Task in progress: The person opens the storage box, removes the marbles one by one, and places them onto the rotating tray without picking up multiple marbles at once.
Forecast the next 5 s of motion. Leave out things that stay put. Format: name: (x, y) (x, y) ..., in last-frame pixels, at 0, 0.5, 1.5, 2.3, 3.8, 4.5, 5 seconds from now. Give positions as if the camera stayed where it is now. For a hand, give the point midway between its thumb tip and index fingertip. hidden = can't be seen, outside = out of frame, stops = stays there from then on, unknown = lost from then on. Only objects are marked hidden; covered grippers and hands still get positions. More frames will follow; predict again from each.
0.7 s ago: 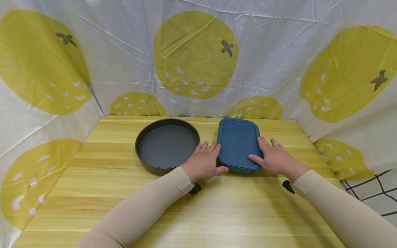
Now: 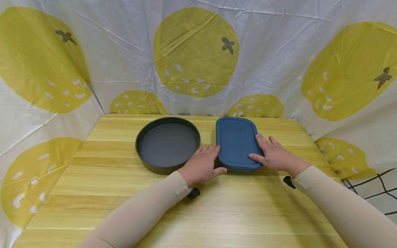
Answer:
blue storage box lid: (238, 142) (236, 141) (237, 141) (238, 141) (239, 140) (240, 138) (241, 134)
right hand: (257, 146) (247, 149) (226, 162) (227, 162) (229, 159) (233, 155) (238, 152)

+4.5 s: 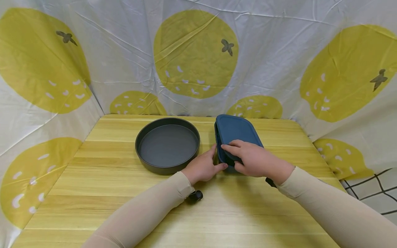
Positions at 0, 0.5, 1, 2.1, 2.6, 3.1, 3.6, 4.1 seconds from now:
blue storage box lid: (239, 138) (241, 134) (249, 132) (268, 138) (277, 139) (283, 140) (282, 142) (281, 144)
right hand: (233, 155) (238, 152) (247, 146) (276, 147) (293, 145) (306, 149) (311, 153) (311, 157)

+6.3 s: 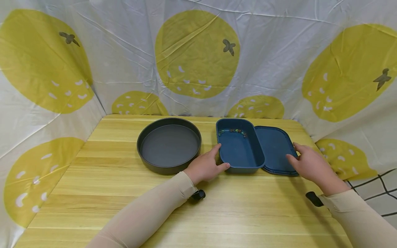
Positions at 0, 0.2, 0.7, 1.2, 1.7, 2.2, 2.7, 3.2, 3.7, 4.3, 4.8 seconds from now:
small glass marble: hidden hidden hidden hidden hidden hidden hidden hidden hidden (222, 136) (221, 124)
left hand: (230, 154) (230, 154) (229, 155) (213, 146) (165, 132) (146, 138) (148, 139) stops
right hand: (295, 151) (292, 147) (276, 134) (255, 123) (241, 120) (229, 124) (227, 130) (225, 135) (224, 137) (224, 137) (224, 125)

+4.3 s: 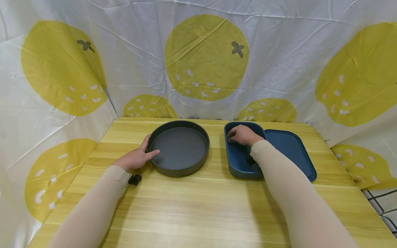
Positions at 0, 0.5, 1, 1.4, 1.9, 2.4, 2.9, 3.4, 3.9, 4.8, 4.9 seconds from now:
small glass marble: (230, 138) (228, 126) (207, 123) (185, 127) (175, 132) (173, 133) (174, 128) stops
right hand: (232, 139) (232, 128) (211, 125) (189, 128) (179, 134) (178, 135) (180, 132) (225, 117) (236, 131) (233, 140) (232, 140)

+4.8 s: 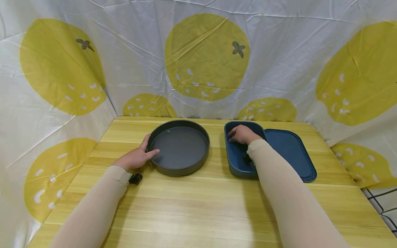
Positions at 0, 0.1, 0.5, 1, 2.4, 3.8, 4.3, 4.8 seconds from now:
small glass marble: hidden hidden (229, 137) (229, 128) (184, 128) hidden (169, 130) (169, 130)
right hand: (233, 139) (232, 140) (232, 138) (233, 129) (187, 128) (237, 131) (235, 135) (234, 138)

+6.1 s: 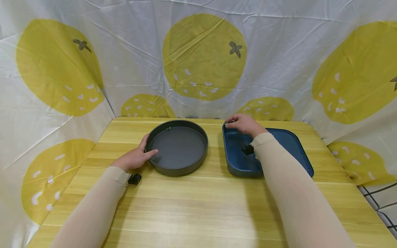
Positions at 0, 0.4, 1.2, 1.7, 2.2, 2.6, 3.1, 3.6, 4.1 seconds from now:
small glass marble: (225, 124) (205, 117) (173, 125) (162, 139) stops
right hand: (230, 124) (210, 118) (178, 126) (198, 120) (236, 127) (243, 133) (242, 135) (238, 137) (233, 133)

